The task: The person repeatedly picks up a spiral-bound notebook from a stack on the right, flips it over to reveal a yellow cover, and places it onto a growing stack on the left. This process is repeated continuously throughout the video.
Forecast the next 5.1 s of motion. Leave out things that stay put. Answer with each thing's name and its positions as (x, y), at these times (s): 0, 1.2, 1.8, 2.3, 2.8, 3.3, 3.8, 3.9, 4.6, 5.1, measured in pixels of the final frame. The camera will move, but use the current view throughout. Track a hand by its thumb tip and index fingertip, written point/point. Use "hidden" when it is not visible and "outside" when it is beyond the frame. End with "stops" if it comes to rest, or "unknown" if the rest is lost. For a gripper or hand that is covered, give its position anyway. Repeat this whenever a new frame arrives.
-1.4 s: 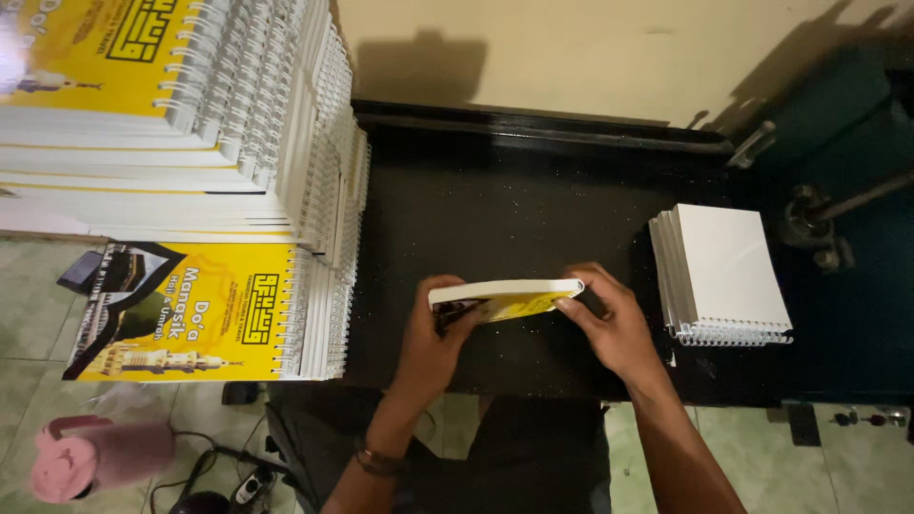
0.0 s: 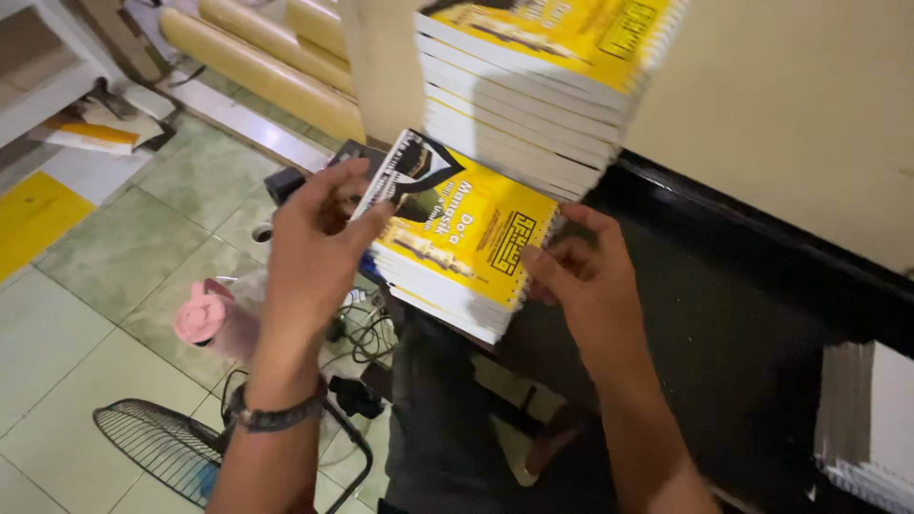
spiral notebook with yellow cover and white pages: (897, 414) (897, 414) (897, 414) (897, 414) outside (732, 377) (715, 365) (715, 366) (708, 368) (691, 340)
left hand: (390, 214)/(373, 167) (402, 257)/(376, 199) (449, 372)/(447, 359) (649, 374)/(662, 358) (650, 375)/(662, 361) (776, 395)/(773, 329) (707, 361)/(712, 343) (705, 358)/(713, 342) (675, 370)/(675, 345) (652, 351)/(646, 315)
right hand: (528, 255)/(562, 217) (518, 291)/(551, 241) (644, 363)/(669, 321) outside outside (802, 411)/(785, 377) (765, 390)/(761, 344) (769, 391)/(764, 352) (765, 378)/(772, 344) (737, 299)/(739, 287)

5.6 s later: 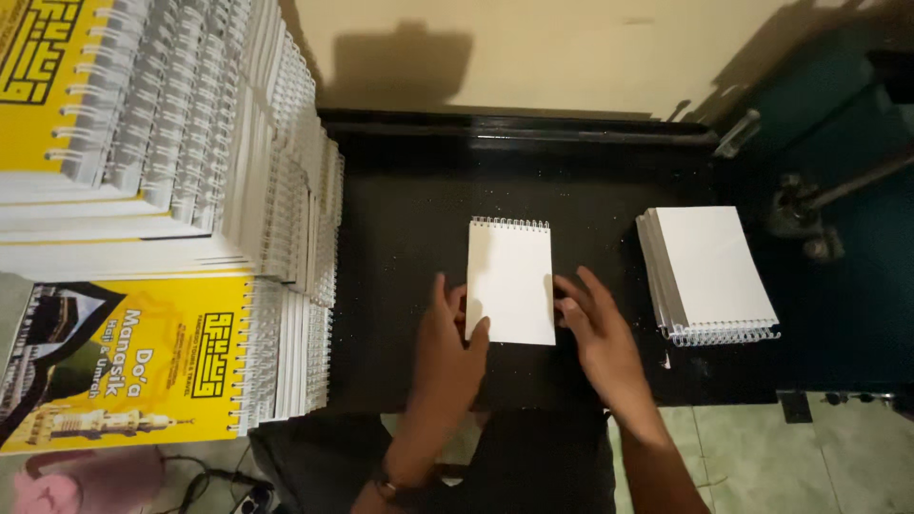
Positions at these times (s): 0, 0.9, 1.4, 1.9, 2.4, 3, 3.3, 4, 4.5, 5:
spiral notebook with yellow cover and white pages: (511, 281) (522, 198) (521, 195) (522, 195) (523, 196) (523, 198) (524, 193) (522, 198) (528, 286) (540, 314)
left hand: (484, 319)/(441, 273) (513, 243)/(476, 181) (515, 242)/(478, 180) (514, 242)/(477, 183) (513, 240)/(477, 186) (513, 238)/(479, 186) (515, 239)/(482, 187) (522, 240)/(472, 189) (503, 254)/(480, 226) (499, 305)/(503, 273)
right hand: (570, 303)/(581, 268) (536, 246)/(559, 201) (537, 244)/(559, 198) (536, 244)/(560, 200) (538, 244)/(560, 199) (538, 244)/(560, 197) (537, 247)/(560, 199) (536, 248)/(557, 207) (569, 259)/(586, 232) (566, 332)/(561, 300)

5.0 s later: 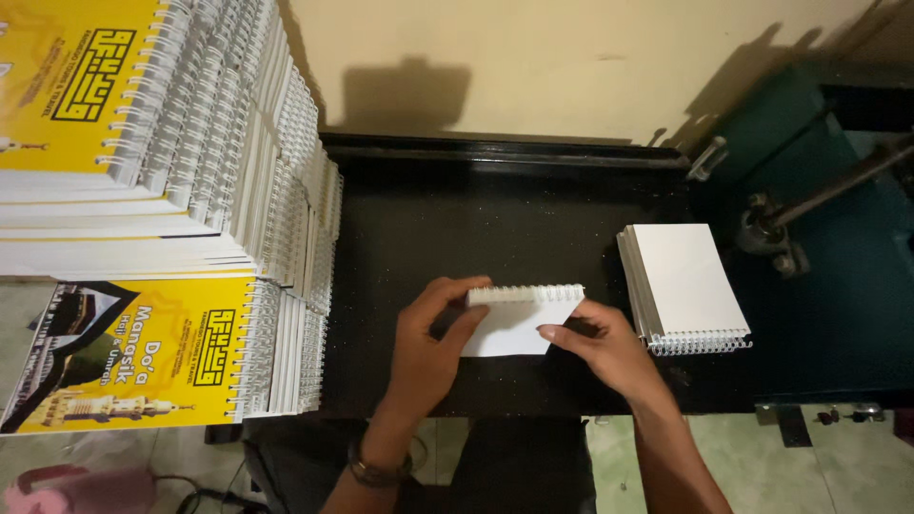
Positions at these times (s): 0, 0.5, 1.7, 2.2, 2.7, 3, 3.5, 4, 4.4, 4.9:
spiral notebook with yellow cover and white pages: (520, 318) (481, 293) (484, 316) (487, 321) (491, 325) (491, 319) (362, 358) (121, 355) (115, 353) (134, 355)
left hand: (477, 305)/(481, 276) (476, 343)/(473, 304) (459, 331)/(412, 286) (452, 338)/(438, 323) (451, 336)/(441, 322) (442, 342)/(428, 308) (252, 447)/(213, 377) outside outside (59, 420)/(2, 384)
right hand: (546, 338)/(542, 307) (508, 348)/(519, 273) (523, 337)/(525, 308) (532, 329)/(531, 306) (542, 322)/(543, 304) (534, 326)/(535, 294) (468, 371)/(480, 303) (209, 384)/(208, 341) (227, 380)/(220, 329) (206, 430)/(179, 361)

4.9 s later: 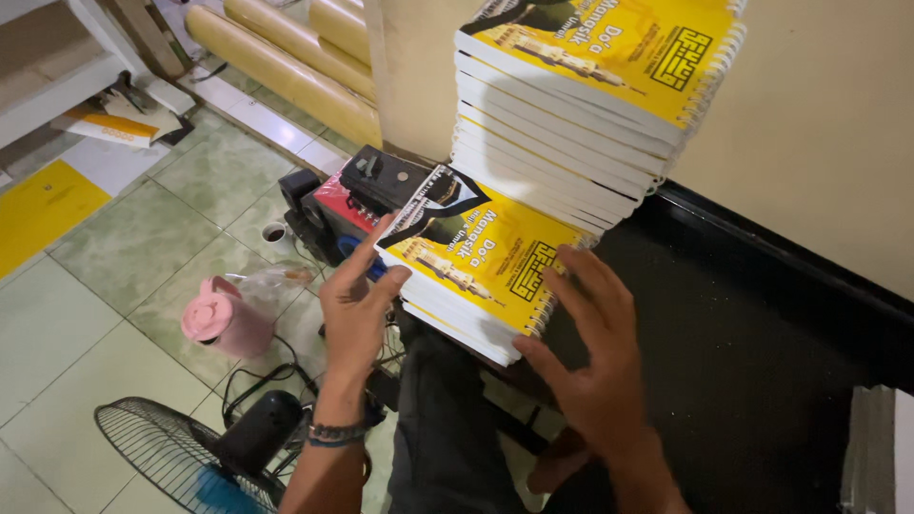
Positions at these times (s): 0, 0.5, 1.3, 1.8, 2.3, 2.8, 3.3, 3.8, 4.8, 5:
white spiral notebook: (904, 454) (904, 454) (904, 454) (904, 454) (904, 454) outside (837, 445) (766, 405) (762, 403) (742, 399)
left hand: (407, 267)/(388, 221) (396, 263)/(386, 222) (399, 264)/(382, 225) (381, 281)/(358, 247) (602, 450)/(622, 431) (651, 429)/(671, 422) (756, 439)/(767, 407) (757, 404)/(765, 381) (740, 401)/(732, 364) (709, 395)/(693, 349)
right hand: (520, 335)/(549, 275) (522, 347)/(564, 275) (538, 362)/(580, 300) (538, 371)/(606, 295) outside outside outside/(912, 479) (832, 436)/(823, 390) (837, 412)/(838, 381) (815, 363)/(809, 348)

